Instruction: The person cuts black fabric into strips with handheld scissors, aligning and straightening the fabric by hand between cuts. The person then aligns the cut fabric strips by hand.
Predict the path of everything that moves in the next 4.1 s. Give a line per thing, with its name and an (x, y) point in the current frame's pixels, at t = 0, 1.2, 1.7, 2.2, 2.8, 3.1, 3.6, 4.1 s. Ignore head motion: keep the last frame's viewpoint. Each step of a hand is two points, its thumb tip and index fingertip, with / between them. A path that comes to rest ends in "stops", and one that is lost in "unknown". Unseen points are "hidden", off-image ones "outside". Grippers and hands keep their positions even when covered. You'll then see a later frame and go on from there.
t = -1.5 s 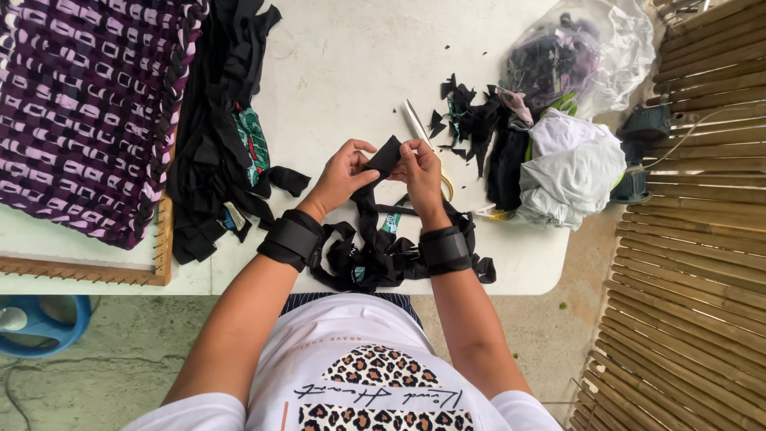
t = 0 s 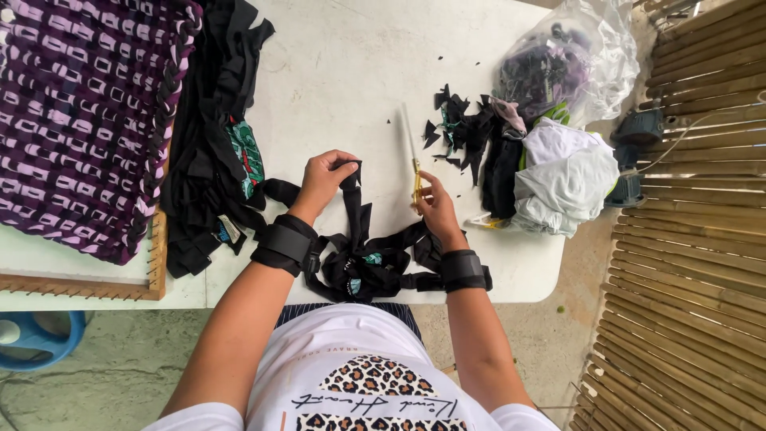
gold-handled scissors: (415, 165) (381, 180) (384, 182) (407, 154) (401, 139) (379, 145) (397, 147) (378, 183)
black fabric strip: (352, 194) (356, 193) (356, 194) (367, 199) (366, 200) (364, 198) (365, 186) (362, 182)
left hand: (357, 166)/(358, 162) (363, 161)/(365, 159) (365, 162)/(366, 159) (364, 166)/(373, 163) (365, 171)/(386, 155) (372, 174)/(368, 140) (373, 171)/(372, 172) (362, 158)/(362, 158)
right hand: (417, 199)/(421, 171) (378, 222)/(386, 188) (381, 219)/(388, 190) (388, 193)/(402, 163) (380, 173)/(397, 151) (379, 187)/(384, 153) (383, 186)/(398, 156) (373, 219)/(379, 195)

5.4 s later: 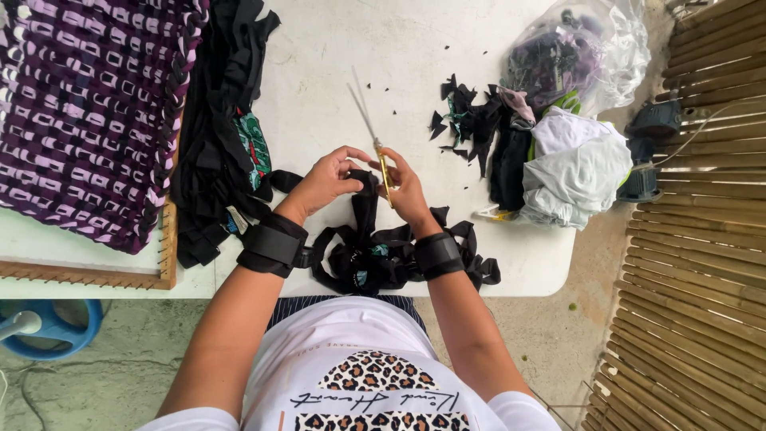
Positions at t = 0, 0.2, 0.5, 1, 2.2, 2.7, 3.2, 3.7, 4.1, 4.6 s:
gold-handled scissors: (377, 145) (368, 154) (386, 155) (396, 134) (394, 180) (390, 177) (391, 180) (388, 181) (392, 178) (410, 170)
black fabric strip: (365, 194) (351, 175) (344, 176) (367, 194) (362, 173) (359, 178) (360, 182) (364, 182) (351, 207) (350, 200)
left hand: (362, 186)/(370, 160) (341, 166)/(339, 157) (325, 150)/(329, 139) (371, 183)/(375, 154) (364, 144)/(363, 144) (363, 146)/(363, 146) (362, 150)/(364, 152) (366, 150)/(367, 154) (354, 181)/(349, 183) (281, 189)/(280, 168)
right hand: (376, 188)/(381, 147) (367, 194)/(370, 161) (374, 189)/(385, 162) (387, 164)/(385, 145) (386, 218)/(397, 188) (382, 217)/(396, 186) (383, 220)/(396, 189) (383, 219)/(394, 192) (385, 213)/(398, 186) (410, 202)/(415, 175)

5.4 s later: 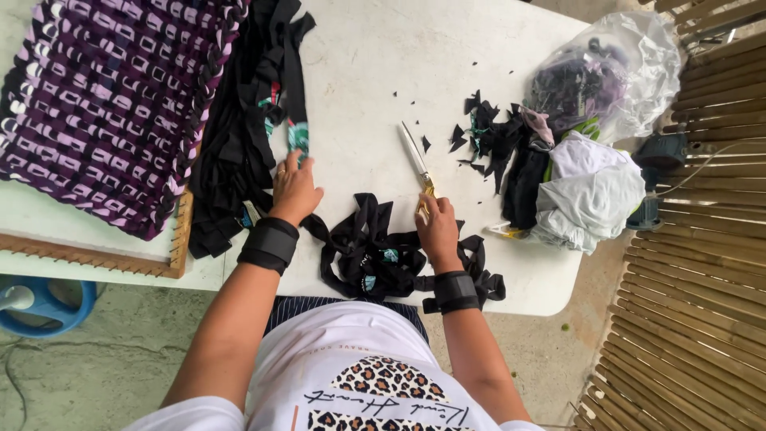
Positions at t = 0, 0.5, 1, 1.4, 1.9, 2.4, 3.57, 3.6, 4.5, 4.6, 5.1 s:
black fabric strip with teal print: (298, 139) (343, 149) (367, 108) (376, 116) (344, 169) (358, 177) (370, 147) (371, 147) (337, 97) (337, 86) (366, 120)
left hand: (317, 187)/(310, 159) (350, 145)/(348, 134) (367, 131)/(357, 112) (371, 118)/(357, 109) (364, 113)/(359, 112) (367, 157)/(363, 146) (326, 138)/(335, 143) (325, 140)/(339, 153) (309, 102)/(311, 76) (301, 98)/(305, 79) (348, 147)/(365, 139)
right hand: (416, 216)/(422, 195) (422, 219)/(427, 197) (426, 222)/(426, 197) (429, 223)/(428, 198) (429, 218)/(428, 193) (382, 143)/(381, 144) (375, 168)/(348, 165) (379, 166)/(350, 161) (372, 243)/(365, 235) (379, 248)/(374, 238) (359, 194)/(363, 180)

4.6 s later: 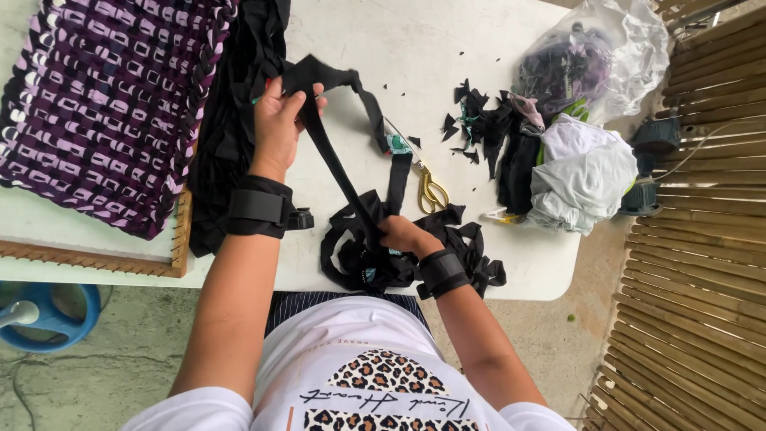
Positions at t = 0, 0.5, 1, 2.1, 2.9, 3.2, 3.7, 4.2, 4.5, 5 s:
gold-handled scissors: (421, 168) (421, 168) (421, 168) (441, 168) (406, 185) (398, 191) (386, 174) stops
black fabric strip with teal print: (341, 79) (371, 111) (362, 120) (354, 131) (332, 131) (356, 140) (367, 145) (361, 144) (366, 139) (362, 134)
left hand: (306, 94)/(310, 75) (353, 140)/(368, 132) (345, 126)/(346, 134) (336, 127)/(325, 107) (320, 115)/(316, 108) (354, 128)/(354, 123) (365, 138)/(362, 134) (359, 131)/(351, 125) (351, 123)/(357, 144) (361, 121)/(358, 117)
right hand: (384, 242)/(378, 232) (364, 187)/(367, 173) (389, 216)/(387, 208) (436, 200)/(449, 174) (404, 213)/(406, 194) (394, 229)/(395, 209) (385, 219)/(386, 193) stops

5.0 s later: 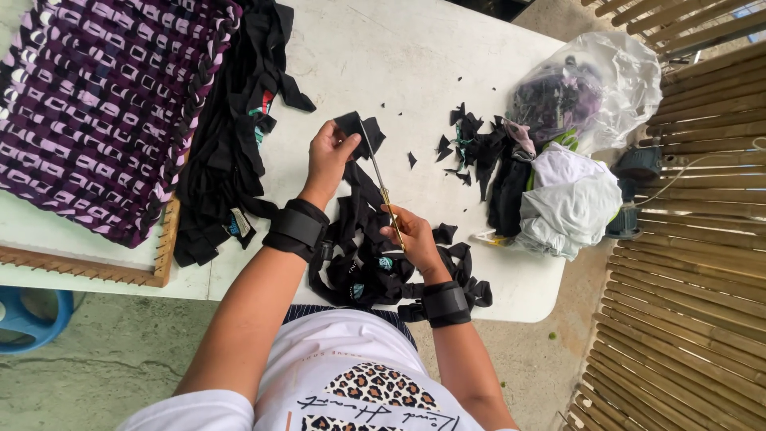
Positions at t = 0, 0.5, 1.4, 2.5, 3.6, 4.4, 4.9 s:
gold-handled scissors: (384, 193) (387, 183) (396, 184) (406, 182) (395, 185) (413, 165) (414, 169)
black fabric strip with teal print: (358, 146) (361, 140) (373, 143) (372, 149) (375, 148) (378, 165) (379, 166)
left hand: (357, 134)/(354, 130) (372, 150)/(346, 119) (383, 160)/(364, 125) (377, 149)/(374, 141) (380, 156)/(367, 127) (376, 161)/(353, 134) (383, 173)/(353, 145)
right hand: (381, 231)/(382, 208) (383, 221)/(383, 202) (391, 219)/(390, 202) (393, 217)/(398, 197) (385, 222)/(392, 201) (389, 203)/(404, 176) (391, 200)/(401, 179)

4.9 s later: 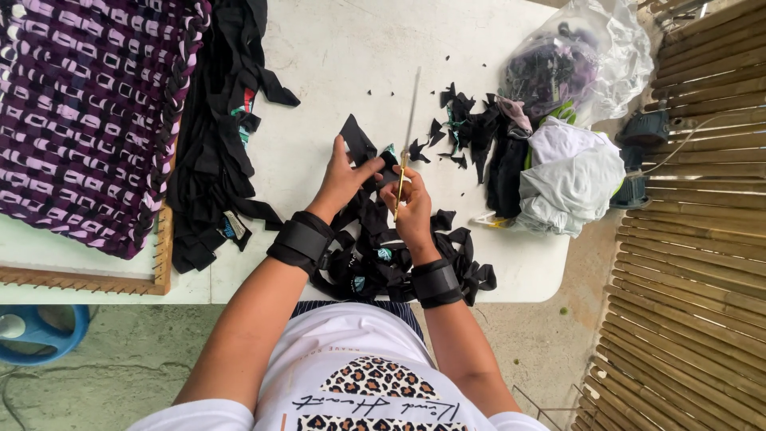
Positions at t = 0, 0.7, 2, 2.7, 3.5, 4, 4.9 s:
gold-handled scissors: (405, 158) (421, 162) (392, 190) (415, 185) (430, 172) stops
black fabric strip with teal print: (371, 158) (381, 160) (381, 155) (345, 137) (356, 156) (373, 156) (327, 159)
left hand: (376, 165)/(344, 137) (376, 176)/(363, 137) (377, 162)/(355, 123) (279, 132)/(264, 97) (342, 165)/(327, 113) (367, 195)/(365, 136) (273, 97)/(284, 79)
right hand: (384, 192)/(393, 169) (404, 191)/(409, 177) (382, 225)/(391, 206) (402, 210)/(415, 197) (423, 208)/(434, 179) (379, 183)/(386, 182) (378, 215)/(376, 219)

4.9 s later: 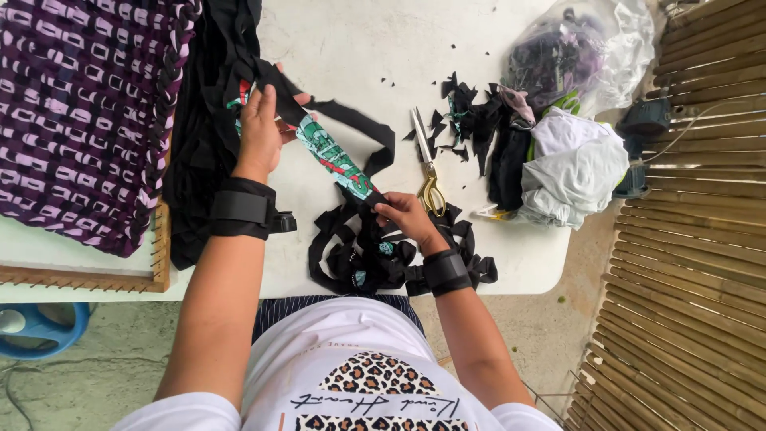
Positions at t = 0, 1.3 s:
left hand: (270, 85)/(280, 67) (283, 129)/(282, 112)
right hand: (378, 207)/(375, 211) (399, 188)/(391, 202)

